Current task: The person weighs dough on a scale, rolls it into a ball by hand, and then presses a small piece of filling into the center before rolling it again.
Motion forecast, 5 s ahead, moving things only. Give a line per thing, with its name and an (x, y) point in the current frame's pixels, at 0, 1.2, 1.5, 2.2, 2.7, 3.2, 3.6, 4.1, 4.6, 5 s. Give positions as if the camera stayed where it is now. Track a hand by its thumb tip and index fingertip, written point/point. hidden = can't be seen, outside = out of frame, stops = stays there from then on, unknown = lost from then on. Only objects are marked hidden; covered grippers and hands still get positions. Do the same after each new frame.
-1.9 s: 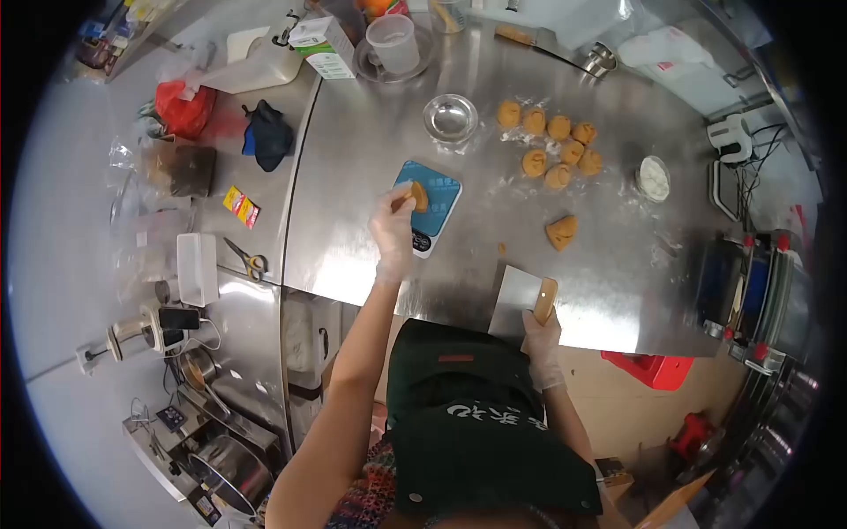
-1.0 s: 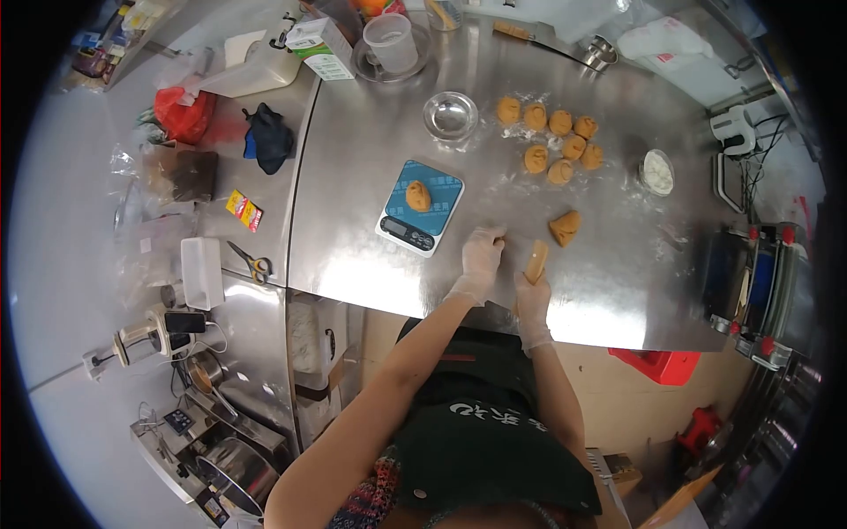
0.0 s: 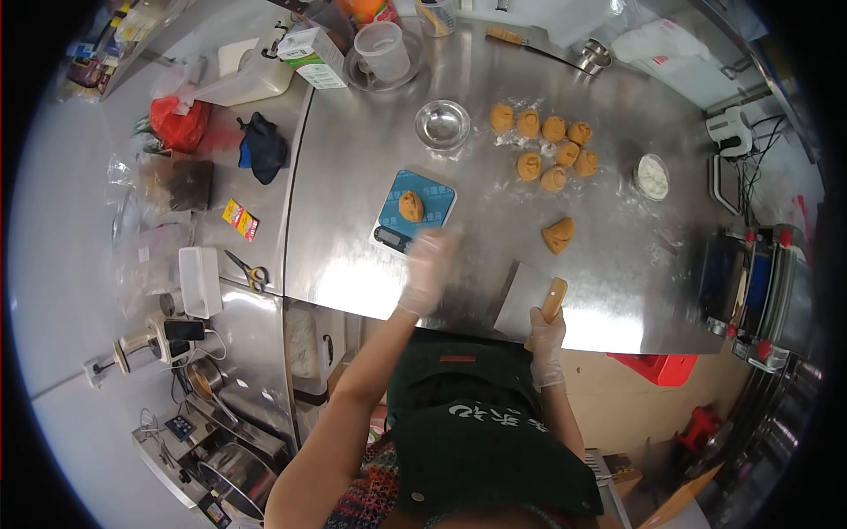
orange dough piece: (410, 206) (498, 159) stops
orange dough piece: (559, 235) (559, 235) (563, 233) (413, 206) (413, 206) (413, 206) (417, 205) (413, 205) (413, 203) (331, 196)
metal dough scraper with wooden handle: (533, 303) (559, 296) (573, 271) (550, 276) (540, 295) (530, 298) (530, 301) (516, 294) (464, 246) (384, 219)
blue digital kitchen scale: (414, 214) (414, 214) (414, 214) (414, 214) (414, 214) (414, 214) (414, 214) (414, 214) (414, 214) (336, 208)
left hand: (440, 244)/(450, 232) (504, 169)/(504, 134) (564, 248)/(565, 209) (460, 207)/(468, 191) (486, 279)/(487, 276) (452, 268)/(454, 262) (410, 213)/(413, 200) (331, 216)/(332, 207) (417, 216)/(394, 178) (346, 200)/(324, 176)
right hand: (533, 309)/(538, 306) (563, 301)/(566, 298) (578, 272)/(580, 269) (552, 281)/(556, 279) (540, 301)/(546, 296) (532, 304)/(539, 303) (531, 309)/(538, 304) (516, 299)/(524, 293) (463, 246)/(475, 243) (386, 222)/(400, 213)

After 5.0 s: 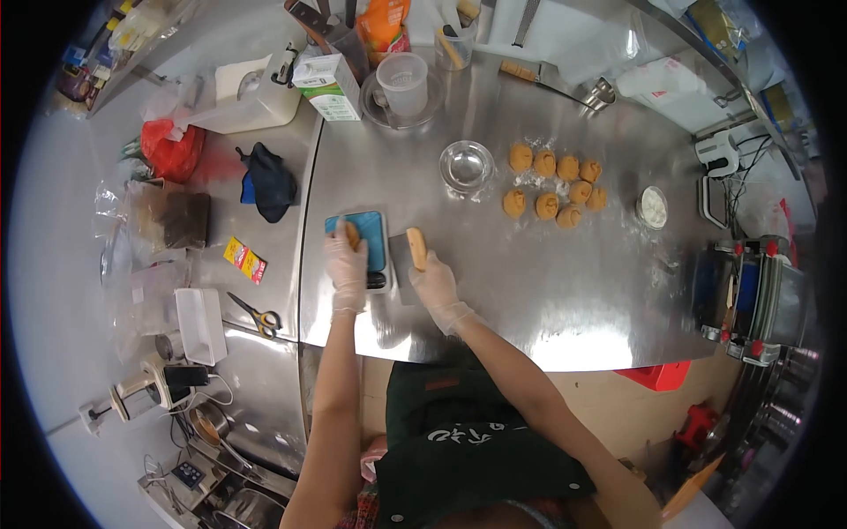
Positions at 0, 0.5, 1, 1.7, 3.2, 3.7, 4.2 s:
orange dough piece: (348, 237) (395, 245) (603, 243) (596, 255) (542, 292) (579, 299) (606, 296)
metal dough scraper with wooden handle: (409, 262) (412, 236) (422, 239) stops
left hand: (367, 242)/(342, 217) (393, 241)/(406, 227) (567, 256)/(557, 230) (620, 255)/(613, 244) (569, 298)/(557, 284) (606, 308)/(594, 288) (615, 302)/(621, 280)
right hand: (413, 266)/(425, 255) (440, 243)/(449, 226) (606, 241)/(610, 231) (650, 209)/(649, 202) (652, 294)/(652, 292) (653, 289)/(653, 289) (625, 297)/(624, 292)

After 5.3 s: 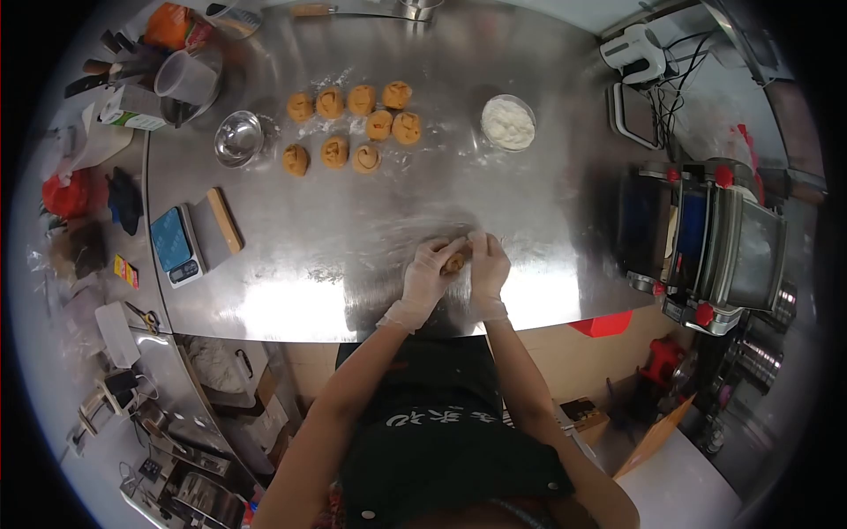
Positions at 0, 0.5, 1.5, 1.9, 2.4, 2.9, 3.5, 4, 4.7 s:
left hand: (453, 270)/(460, 240) (428, 270)/(429, 242) (443, 256)/(445, 242) (443, 271)/(449, 255) (436, 272)/(444, 256) (442, 279)/(448, 253) (442, 258)/(441, 248) (447, 264)/(452, 250) (450, 271)/(457, 260)
right hand: (479, 233)/(475, 235) (451, 218)/(458, 216) (454, 216)/(458, 226) (465, 222)/(469, 220) (460, 233)/(468, 229) (468, 252)/(465, 253) (436, 216)/(450, 226) (456, 213)/(464, 222) (465, 236)/(469, 236)

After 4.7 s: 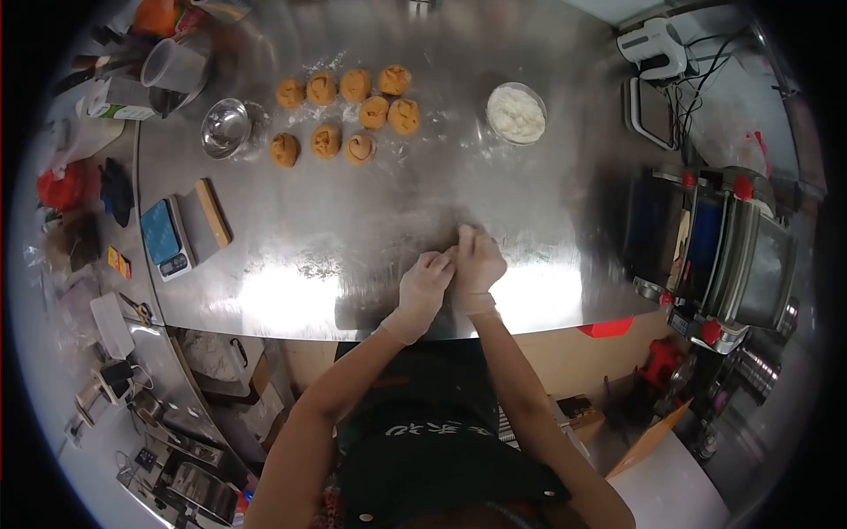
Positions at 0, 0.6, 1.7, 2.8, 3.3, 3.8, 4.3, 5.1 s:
orange dough piece: (451, 257) (451, 262) (447, 267) (441, 251) (457, 255) (465, 260) (413, 235) (422, 261)
left hand: (447, 271)/(455, 260) (448, 283)/(454, 275) (444, 288)/(448, 256) (440, 259)/(439, 241) (454, 258)/(456, 237) (463, 270)/(471, 241) (412, 252)/(411, 220) (420, 269)/(421, 237)
right hand: (464, 234)/(469, 234) (470, 236)/(477, 232) (479, 260)/(473, 255) (433, 210)/(442, 212) (462, 219)/(471, 222) (488, 228)/(489, 230) (427, 205)/(434, 201) (444, 233)/(449, 242)

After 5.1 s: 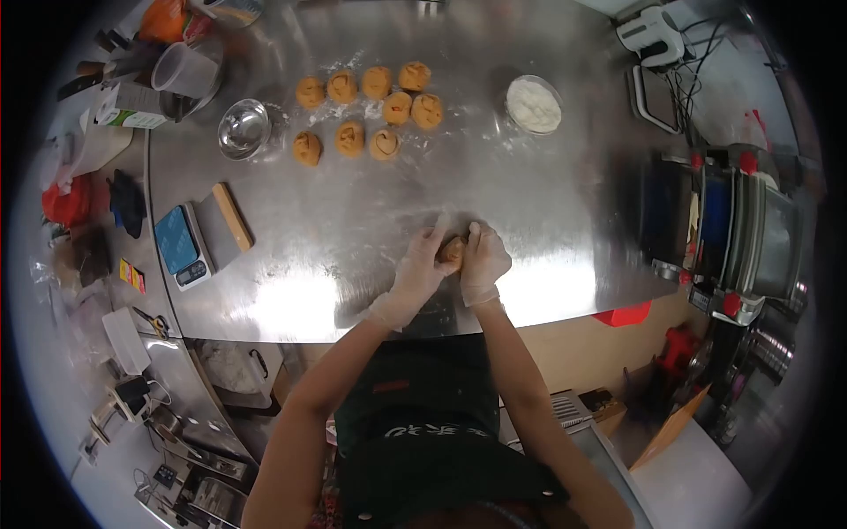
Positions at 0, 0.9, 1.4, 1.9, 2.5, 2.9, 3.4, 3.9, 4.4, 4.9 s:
orange dough piece: (453, 253) (449, 249) (467, 265) (493, 289) (526, 294) (538, 296) (546, 303) (555, 311) (542, 331) (527, 352)
left hand: (452, 260)/(451, 229) (445, 258)/(453, 226) (465, 279)/(470, 247) (514, 280)/(507, 236) (579, 346)/(564, 236) (571, 337)/(575, 233) (574, 314)/(581, 242) (554, 298)/(550, 244) (603, 326)/(595, 267) (543, 348)/(569, 312)
right hand: (473, 223)/(477, 233) (464, 219)/(467, 223) (504, 260)/(502, 256) (508, 258)/(467, 244) (572, 256)/(508, 235) (572, 262)/(502, 244) (598, 274)/(542, 233) (597, 282)/(551, 246) (593, 289)/(542, 265) (541, 309)/(491, 289)

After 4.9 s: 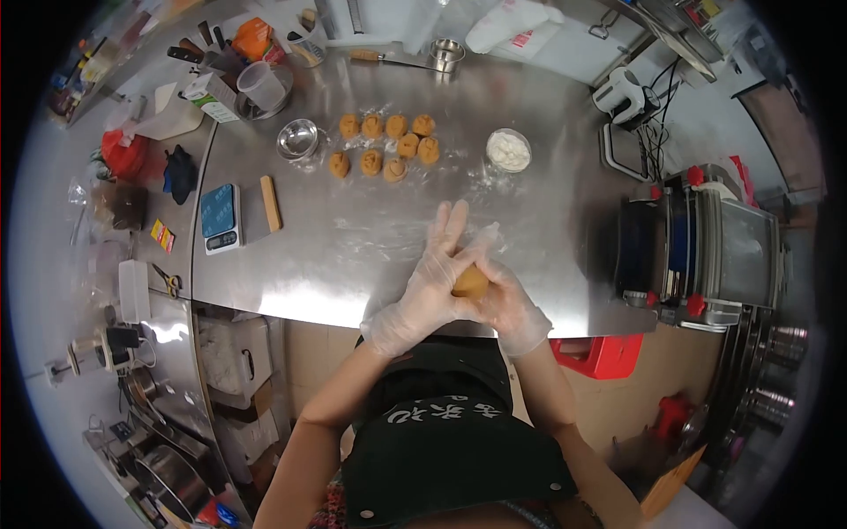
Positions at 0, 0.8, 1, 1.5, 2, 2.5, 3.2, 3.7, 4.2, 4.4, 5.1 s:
orange dough piece: (470, 280) (410, 283) (412, 295) (419, 265) (426, 237) (433, 233) (438, 228) (433, 235) (439, 229) (433, 233) (432, 238)
left hand: (479, 270)/(489, 228) (408, 276)/(416, 251) (418, 284)/(422, 262) (395, 239)/(389, 213) (422, 242)/(419, 216) (427, 236)/(432, 215) (432, 236)/(435, 215) (428, 219)/(424, 196) (436, 235)/(437, 214) (433, 222)/(434, 200) (428, 227)/(425, 205)
right hand: (481, 249)/(449, 243) (420, 268)/(398, 259) (428, 281)/(416, 267) (416, 244)/(443, 223) (443, 236)/(453, 225) unknown

